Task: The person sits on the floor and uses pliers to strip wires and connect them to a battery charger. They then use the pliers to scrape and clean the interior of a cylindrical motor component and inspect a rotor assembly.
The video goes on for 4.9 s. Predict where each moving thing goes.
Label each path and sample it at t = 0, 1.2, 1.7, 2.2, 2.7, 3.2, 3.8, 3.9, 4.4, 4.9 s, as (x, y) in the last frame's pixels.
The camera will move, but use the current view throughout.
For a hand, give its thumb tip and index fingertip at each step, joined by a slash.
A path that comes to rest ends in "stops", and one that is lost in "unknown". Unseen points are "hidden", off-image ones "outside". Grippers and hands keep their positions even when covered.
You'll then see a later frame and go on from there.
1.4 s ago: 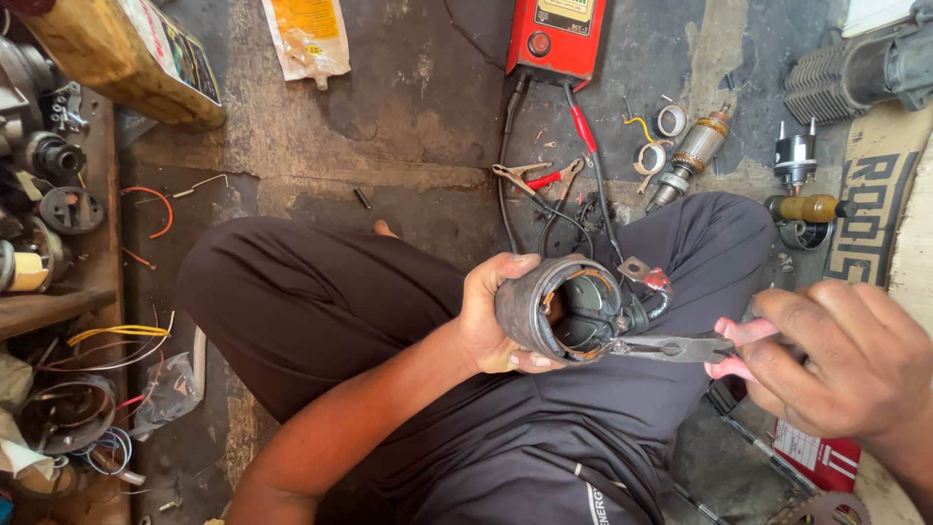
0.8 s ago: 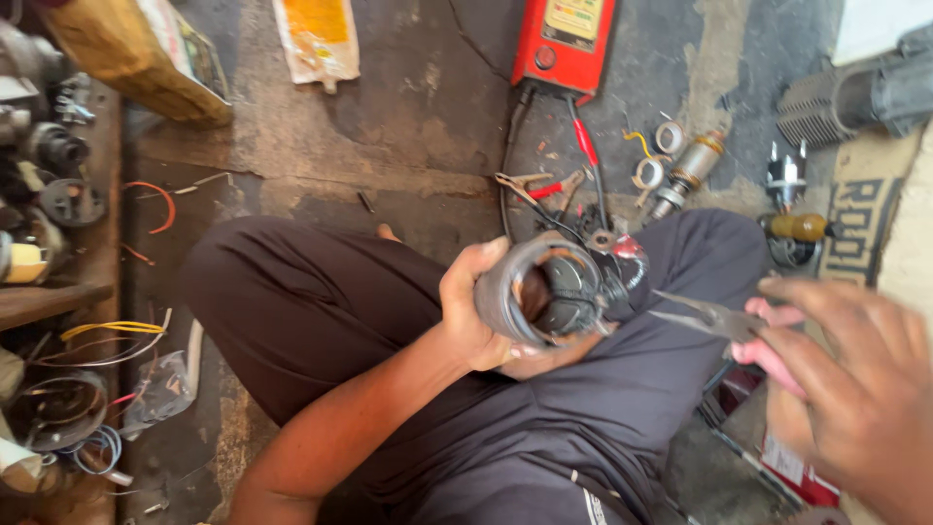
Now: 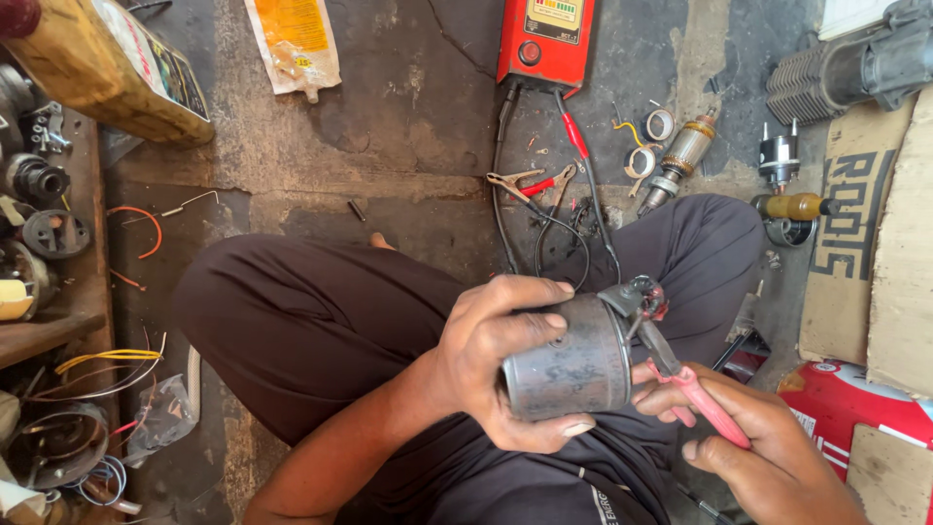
cylindrical metal motor housing: (566, 359) (551, 326) (536, 299) (543, 287) (542, 299) (541, 302) (546, 298) (546, 298) (554, 302) (559, 315)
pink-handled needle-nose pliers: (676, 375) (641, 354) (643, 344) (649, 305) (649, 325) (667, 319) (639, 307) (636, 304) (647, 301) (653, 307)
left hand: (581, 419)/(549, 320) (541, 363)/(527, 270) (488, 278)/(537, 246) (491, 248)/(575, 282) (495, 274)/(544, 251) (502, 253)/(568, 255) (501, 245)/(609, 301) (502, 243)/(613, 297) (518, 247)/(622, 306) (525, 262)/(619, 325)
right hand: (699, 459)/(661, 404) (657, 386)/(640, 370) (659, 365)/(646, 352) (660, 307)/(670, 310) (658, 346)/(654, 333) (671, 328)/(670, 318) (636, 304)/(648, 267) (634, 301)/(646, 255) (645, 300)/(660, 270) (659, 279)/(712, 280)

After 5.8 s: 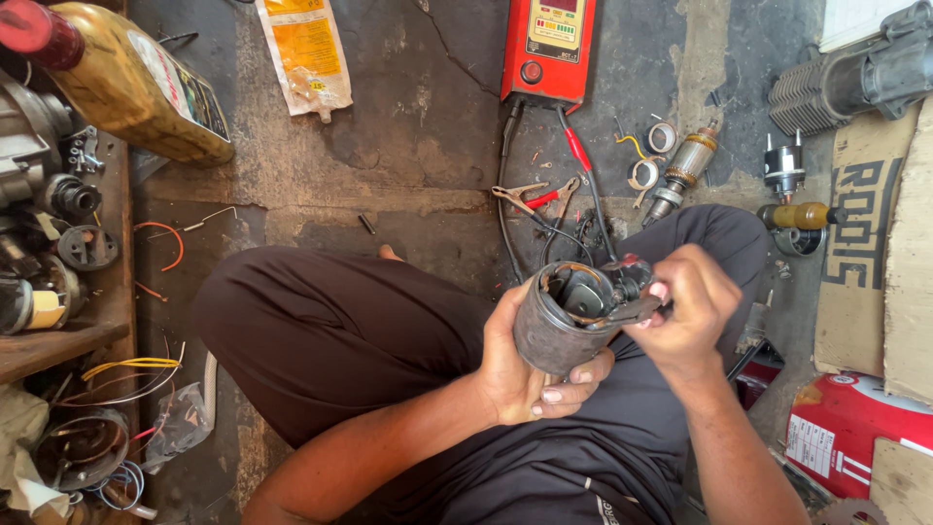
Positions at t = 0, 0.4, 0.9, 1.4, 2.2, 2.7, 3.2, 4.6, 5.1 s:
cylindrical metal motor housing: (564, 318) (560, 302) (555, 308) (557, 312) (564, 308) (650, 370) (743, 416) (606, 339) (597, 340)
pink-handled needle-nose pliers: (644, 308) (633, 302) (635, 320) (647, 312) (651, 302) (771, 390) (817, 400) (706, 310) (692, 308)
left hand: (528, 271)/(618, 326) (519, 260)/(610, 308) (511, 261)/(611, 318) (515, 266)/(615, 313) (519, 260)/(609, 320) (581, 313)/(683, 383) (746, 422)/(710, 325) (563, 309)/(676, 292) (567, 317)/(656, 308)
right hand: (639, 281)/(660, 280) (620, 351)/(617, 329) (638, 370)/(630, 339) (654, 298)/(651, 307) (659, 302)/(670, 307) (782, 385)/(779, 393) (806, 418)/(801, 406) (704, 313)/(722, 297) (703, 328)/(711, 278)

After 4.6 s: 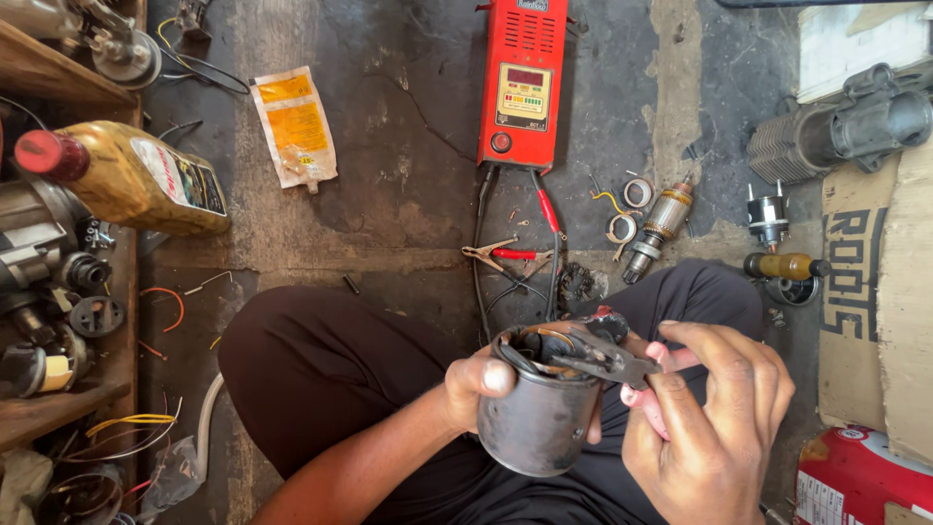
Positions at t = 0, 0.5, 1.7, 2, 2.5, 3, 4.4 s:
cylindrical metal motor housing: (539, 403) (535, 402) (542, 412) (544, 415) (548, 396) (563, 391) (568, 377)
pink-handled needle-nose pliers: (636, 372) (625, 370) (643, 391) (640, 395) (628, 365) (706, 335) (644, 394)
left hand: (494, 378)/(609, 355) (502, 384)/(595, 369) (527, 427)/(583, 375) (533, 441)/(589, 374) (531, 397)/(591, 351) (577, 468)/(593, 345) (612, 431)/(572, 306)
right hand: (636, 374)/(647, 361) (639, 387)/(638, 343) (653, 384)/(698, 372) (637, 371)/(667, 376) (632, 423)/(627, 375) (680, 422)/(685, 382) (653, 435)/(638, 391)

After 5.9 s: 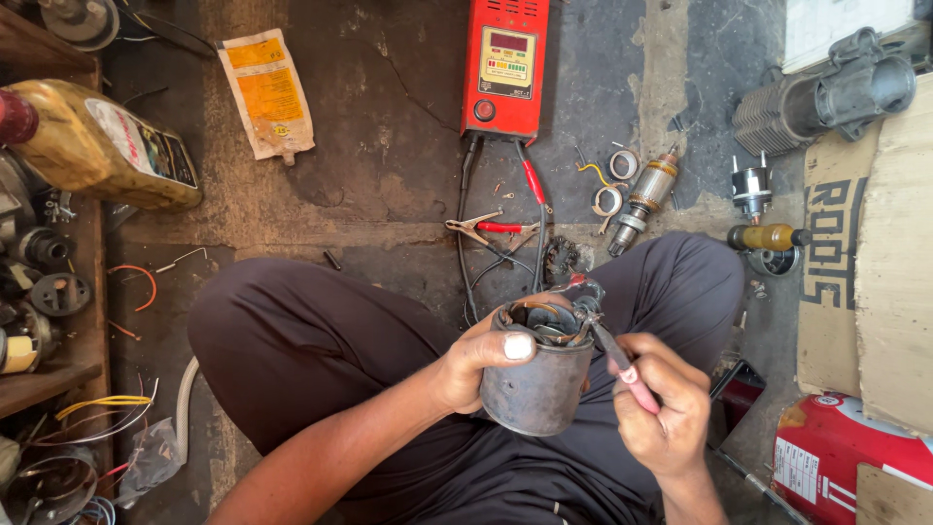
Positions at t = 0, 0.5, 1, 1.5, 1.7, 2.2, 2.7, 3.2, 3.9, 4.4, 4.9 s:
cylindrical metal motor housing: (535, 369) (542, 361) (537, 350) (548, 336) (546, 334) (549, 329) (551, 327) (553, 328) (551, 324) (537, 330) (559, 343)
pink-handled needle-nose pliers: (624, 367) (619, 369) (614, 357) (628, 369) (627, 368) (632, 354) (628, 349) (623, 343) (610, 345) (632, 329) (646, 349)
left hand: (519, 343)/(580, 325) (532, 352)/(578, 315) (544, 355)/(560, 299) (585, 384)/(556, 259) (580, 380)/(555, 263) (581, 362)/(543, 277) (582, 360)/(549, 275) (591, 363)/(548, 277) (592, 364)/(544, 268) (574, 348)/(552, 285) (597, 392)/(559, 290)
right hand: (624, 383)/(627, 385) (621, 378)/(624, 384) (613, 372)/(612, 371) (627, 394)/(624, 391) (641, 406)/(622, 381) (637, 380)/(635, 354) (635, 365)/(631, 348) (634, 377)/(624, 347) (615, 354)/(610, 351) (606, 382)/(611, 378) (655, 393)/(632, 347)

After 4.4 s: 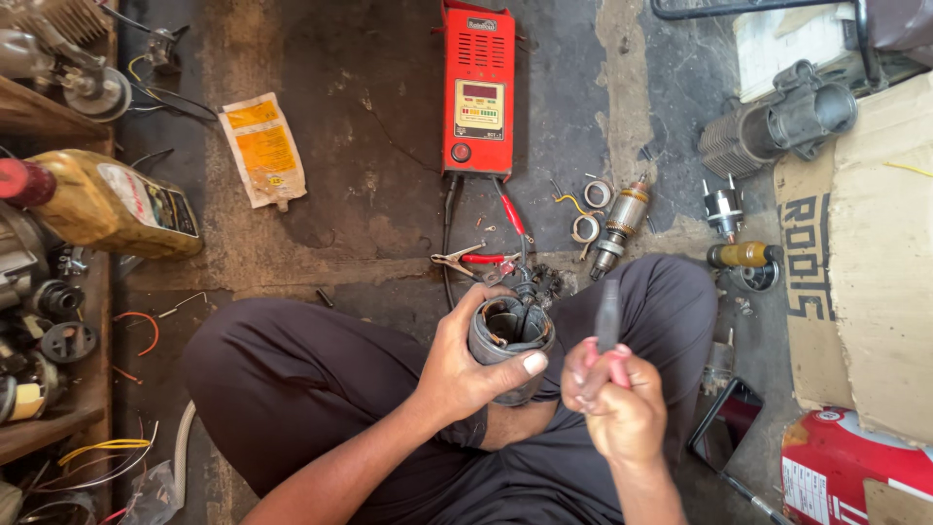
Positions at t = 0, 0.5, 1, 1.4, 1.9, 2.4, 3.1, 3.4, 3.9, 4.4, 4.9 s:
cylindrical metal motor housing: (510, 347) (529, 357) (529, 359) (530, 361) (531, 367) (525, 360) (502, 356) (504, 385) (516, 398) (524, 394) (518, 389)
pink-handled needle-nose pliers: (608, 343) (622, 361) (613, 371) (617, 373) (619, 384) (593, 379) (616, 362) (614, 388) (606, 405) (611, 394) (608, 391)
left hand: (544, 361)/(523, 304) (569, 401)/(526, 308) (570, 403)/(529, 301) (568, 401)/(532, 299) (572, 405)/(530, 313) (559, 412)/(523, 295) (524, 408)/(507, 300) (488, 435)/(531, 331) (499, 462)/(546, 350) (527, 457)/(550, 359) (516, 441)/(554, 356)
right hand: (589, 396)/(592, 392) (635, 402)/(608, 360) (624, 400)/(606, 367) (627, 386)/(620, 376) (623, 413)/(612, 404) (605, 445)/(604, 445) (598, 410)/(585, 416) (612, 432)/(585, 397) (595, 444)/(575, 418) (600, 442)/(581, 409) (605, 426)/(607, 429)

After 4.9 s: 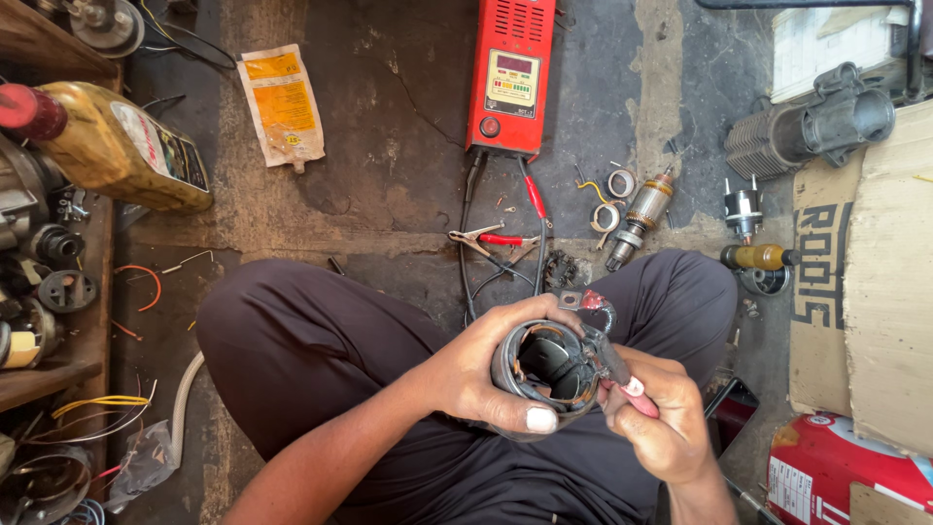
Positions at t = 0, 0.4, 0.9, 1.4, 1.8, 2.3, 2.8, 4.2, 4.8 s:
cylindrical metal motor housing: (547, 372) (555, 351) (550, 330) (536, 332) (546, 344) (560, 394) (562, 364) (537, 406) (544, 396)
pink-handled needle-nose pliers: (625, 381) (609, 345) (598, 318) (650, 302) (693, 343) (643, 333) (622, 329) (602, 305) (591, 307)
left hand: (545, 423)/(583, 341) (588, 400)/(558, 308) (587, 368)/(548, 291) (549, 346)/(547, 281) (560, 416)/(563, 292) (587, 458)/(577, 343) (581, 393)/(581, 370) (504, 397)/(591, 378) (522, 344)/(594, 366)
right hand: (620, 415)/(622, 418) (599, 391)/(585, 367) (577, 359)/(572, 339) (621, 364)/(620, 348) (675, 401)/(673, 402) (634, 376)/(631, 375) (610, 348)/(618, 340) (615, 342)/(613, 328) (606, 346)/(608, 331)

